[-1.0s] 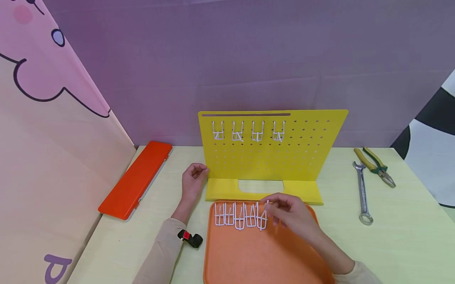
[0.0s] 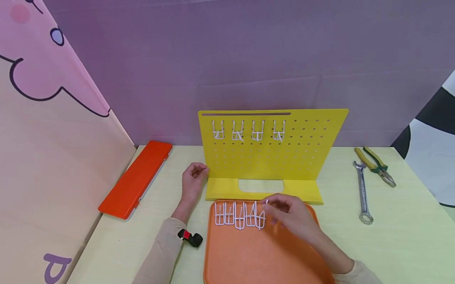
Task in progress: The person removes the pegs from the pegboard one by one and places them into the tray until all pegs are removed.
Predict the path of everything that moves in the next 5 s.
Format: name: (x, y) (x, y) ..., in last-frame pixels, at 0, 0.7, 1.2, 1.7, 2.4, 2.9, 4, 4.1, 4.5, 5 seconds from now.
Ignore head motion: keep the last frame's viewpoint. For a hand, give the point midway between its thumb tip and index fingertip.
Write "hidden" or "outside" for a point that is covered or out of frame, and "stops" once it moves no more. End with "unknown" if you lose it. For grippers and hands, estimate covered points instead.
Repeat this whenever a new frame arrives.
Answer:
white wire peg hook: (279, 132) (279, 132) (279, 132) (279, 132) (279, 131) (279, 131) (287, 147) (287, 150) (286, 169) (283, 188)
right hand: (269, 204) (283, 181) (292, 155) (285, 140) (284, 138) (288, 140) (299, 151) (300, 154) (298, 168) (294, 181)

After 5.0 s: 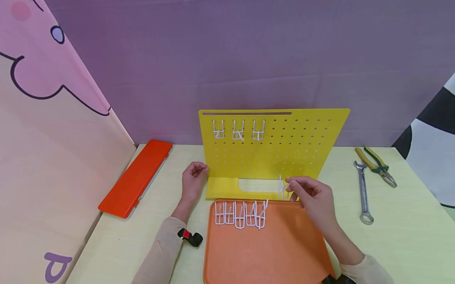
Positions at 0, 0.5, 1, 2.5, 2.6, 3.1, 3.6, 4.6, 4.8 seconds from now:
white wire peg hook: (284, 188) (276, 205) (272, 213) stops
right hand: (295, 181) (285, 194) (280, 202) (283, 192) (282, 188) (278, 164) (268, 140) stops

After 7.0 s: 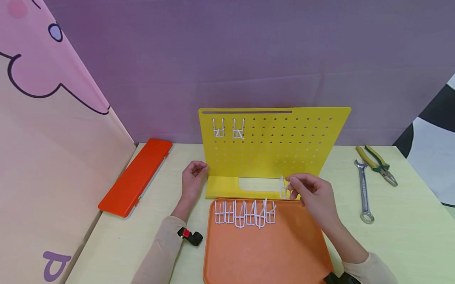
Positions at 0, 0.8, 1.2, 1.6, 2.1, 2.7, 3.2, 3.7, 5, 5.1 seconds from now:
white wire peg hook: (284, 188) (284, 209) (282, 212) stops
right hand: (295, 178) (291, 196) (288, 200) (286, 204) (286, 202) (289, 188) (278, 172) (266, 154) (247, 138) (246, 138)

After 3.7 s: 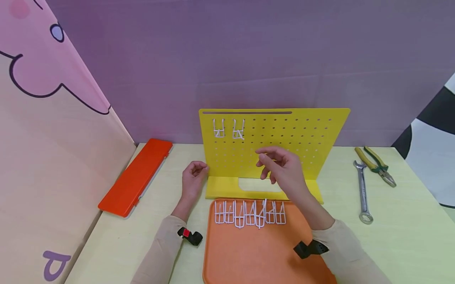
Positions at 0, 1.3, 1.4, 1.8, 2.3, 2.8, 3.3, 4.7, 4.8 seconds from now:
white wire peg hook: (238, 130) (238, 130) (238, 130) (239, 130) (238, 131) (238, 130) (244, 136) (289, 192) (292, 197)
right hand: (265, 155) (247, 138) (246, 139) (245, 141) (244, 141) (244, 144) (253, 144) (300, 182) (301, 185)

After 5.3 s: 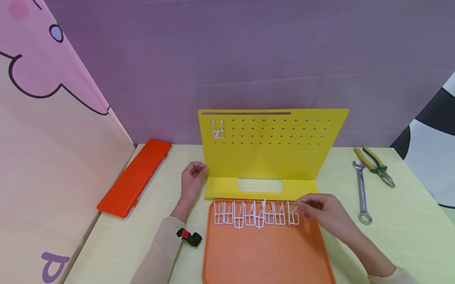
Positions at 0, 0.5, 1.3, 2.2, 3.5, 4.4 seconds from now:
right hand: (302, 203) (299, 205) (299, 202) (282, 176) (228, 137) (223, 137)

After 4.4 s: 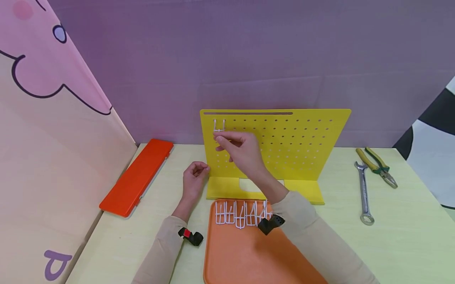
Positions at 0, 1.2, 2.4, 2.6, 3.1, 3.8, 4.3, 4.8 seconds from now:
white wire peg hook: (219, 130) (243, 135) (291, 172) (296, 180) (305, 195) (304, 213) stops
right hand: (225, 137) (251, 142) (297, 172) (303, 178) (312, 188) (310, 200) stops

